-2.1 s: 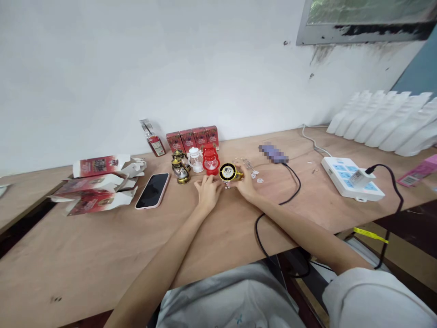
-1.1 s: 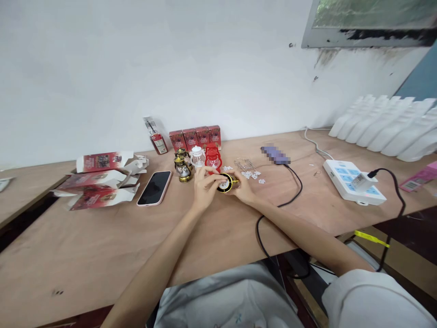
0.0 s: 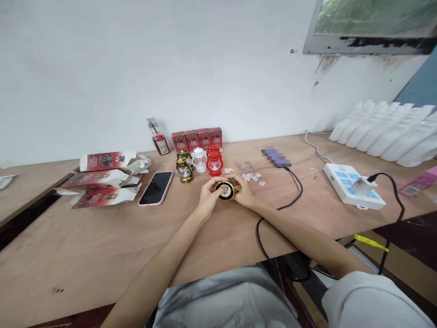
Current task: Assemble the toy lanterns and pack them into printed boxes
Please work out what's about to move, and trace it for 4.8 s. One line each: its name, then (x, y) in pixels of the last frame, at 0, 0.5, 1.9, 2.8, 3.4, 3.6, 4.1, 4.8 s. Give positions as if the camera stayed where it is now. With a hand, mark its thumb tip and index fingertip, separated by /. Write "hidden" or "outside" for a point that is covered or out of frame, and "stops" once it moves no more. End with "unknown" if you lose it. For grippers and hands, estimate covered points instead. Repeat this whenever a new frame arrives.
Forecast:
gold toy lantern: (227, 190) (231, 183) (206, 173) (219, 184) (221, 185) (221, 185) (221, 185) (216, 184)
left hand: (228, 188)/(227, 182) (237, 196)/(230, 175) (215, 179)/(198, 168) (225, 188)/(219, 176) (227, 190)/(220, 177) (225, 189)/(220, 176) (227, 189)/(220, 177) (224, 187)/(214, 176)
right hand: (225, 194)/(224, 182) (224, 192)/(229, 177) (239, 173)/(237, 173) (228, 189)/(224, 189) (227, 188)/(228, 189) (227, 188)/(227, 189) (226, 188)/(227, 190) (223, 195)/(219, 185)

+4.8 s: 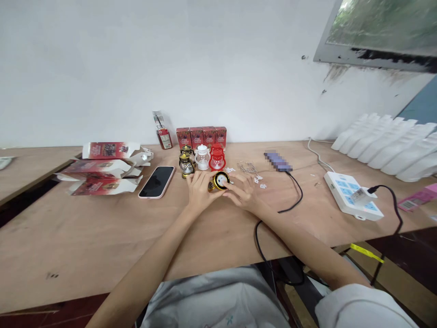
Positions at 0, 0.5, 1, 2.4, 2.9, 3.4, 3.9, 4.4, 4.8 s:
gold toy lantern: (218, 182) (203, 166) (205, 170) (215, 176) (216, 176) (216, 177) (214, 176) stops
small white battery cover: (222, 180) (205, 165) (209, 169) (219, 176) hidden hidden hidden hidden hidden
left hand: (226, 186)/(217, 174) (207, 173)/(202, 165) (208, 176)/(207, 170) (219, 182)/(218, 176) (218, 182)/(220, 177) (218, 183)/(220, 179) (215, 182)/(220, 182) stops
right hand: (224, 194)/(222, 184) (241, 174)/(240, 165) (232, 168)/(232, 169) (230, 173)/(227, 175) (229, 178)/(221, 180) (229, 179)/(222, 180) (230, 178)/(222, 180) (227, 178)/(224, 180) (229, 178)/(226, 181)

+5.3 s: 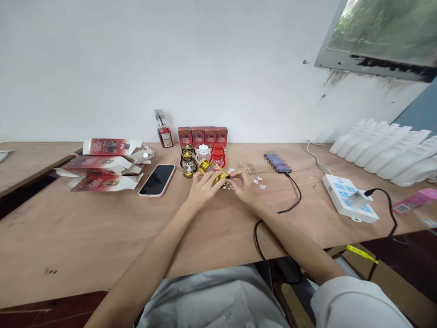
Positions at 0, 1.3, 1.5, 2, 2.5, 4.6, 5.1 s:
gold toy lantern: (213, 172) (210, 172) (210, 172) (206, 168) (198, 173) (205, 177) (207, 178)
left hand: (219, 183)/(226, 178) (217, 177)/(212, 168) (218, 178)/(211, 168) (197, 163)/(191, 164) (182, 168)/(186, 163) (190, 168)/(196, 169) (192, 170)/(200, 168)
right hand: (228, 179)/(232, 177) (251, 175)/(247, 170) (253, 175)/(247, 170) (246, 165)/(242, 162) (207, 214)/(205, 192) (217, 190)/(222, 173) (216, 191)/(220, 174)

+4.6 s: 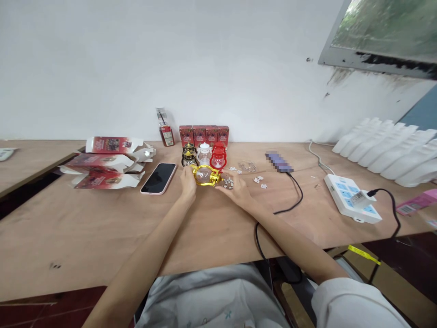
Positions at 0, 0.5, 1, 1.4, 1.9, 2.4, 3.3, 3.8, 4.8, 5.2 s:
gold toy lantern: (206, 176) (208, 177) (209, 175) (209, 173) (223, 172) (209, 170) (219, 178) (223, 176) stops
red printed cardboard box: (100, 160) (100, 160) (100, 160) (100, 160) (100, 160) (100, 160) (100, 160) (104, 160) (179, 195) (179, 194)
left hand: (191, 167)/(197, 167) (193, 168)/(200, 167) (193, 167)/(199, 165) (193, 166)/(197, 162) (221, 182)/(218, 170) (216, 183)/(210, 174) (180, 172)/(187, 163) (118, 157)/(114, 161) (206, 207)/(209, 196) (208, 205)/(205, 202)
right hand: (217, 188)/(223, 171) (217, 189)/(221, 173) (218, 187)/(220, 171) (219, 186)/(221, 170) (238, 175)/(230, 165) (222, 193)/(208, 191) (218, 184)/(223, 169) (226, 182)/(233, 167) (212, 193)/(212, 188) (207, 198)/(211, 175)

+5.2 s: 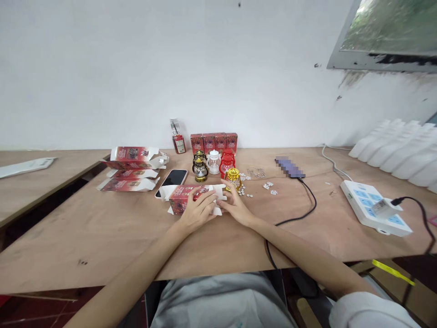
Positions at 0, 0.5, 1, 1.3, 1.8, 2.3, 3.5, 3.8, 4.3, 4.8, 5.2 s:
red printed cardboard box: (191, 199) (193, 197) (192, 199) (201, 191) (196, 197) (194, 200) (188, 199) (192, 200) (193, 201) stops
left hand: (218, 210)/(215, 207) (222, 216)/(221, 209) (218, 213)/(223, 211) (219, 214)/(220, 215) (218, 216)/(218, 198) (216, 213)/(214, 199) (208, 204)/(212, 198) (213, 210)/(218, 202) (214, 211)/(217, 203) (214, 211)/(218, 205) (216, 214)/(218, 210)
right hand: (217, 203)/(221, 181) (223, 200)/(215, 193) (217, 201)/(214, 195) (223, 197)/(220, 193) (225, 201)/(215, 204) (217, 205)/(215, 197) (219, 200)/(215, 194) (215, 207)/(218, 202) (216, 206)/(219, 197) (215, 207)/(216, 195) (214, 212)/(215, 196)

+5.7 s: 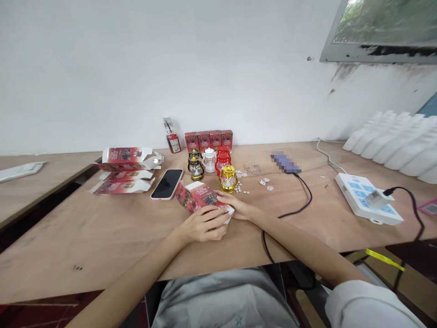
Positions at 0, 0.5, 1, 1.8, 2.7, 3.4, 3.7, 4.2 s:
gold toy lantern: (229, 179) (229, 179) (229, 179) (229, 179) (229, 179) (232, 158) (226, 166) (220, 170)
red printed cardboard box: (203, 201) (212, 193) (211, 195) (223, 196) (217, 197) stops
left hand: (225, 232)/(226, 230) (211, 206)/(196, 178) (212, 205)/(207, 194) (216, 189)/(220, 190) (196, 158)/(200, 155) (232, 154)/(230, 149) (225, 157)/(221, 151) (222, 163)/(217, 157)
right hand: (216, 197)/(208, 194) (210, 212)/(220, 185) (212, 212)/(207, 205) (222, 194)/(226, 177) (217, 198)/(223, 178) (216, 198)/(222, 178) (215, 198)/(225, 174) (216, 198)/(225, 174)

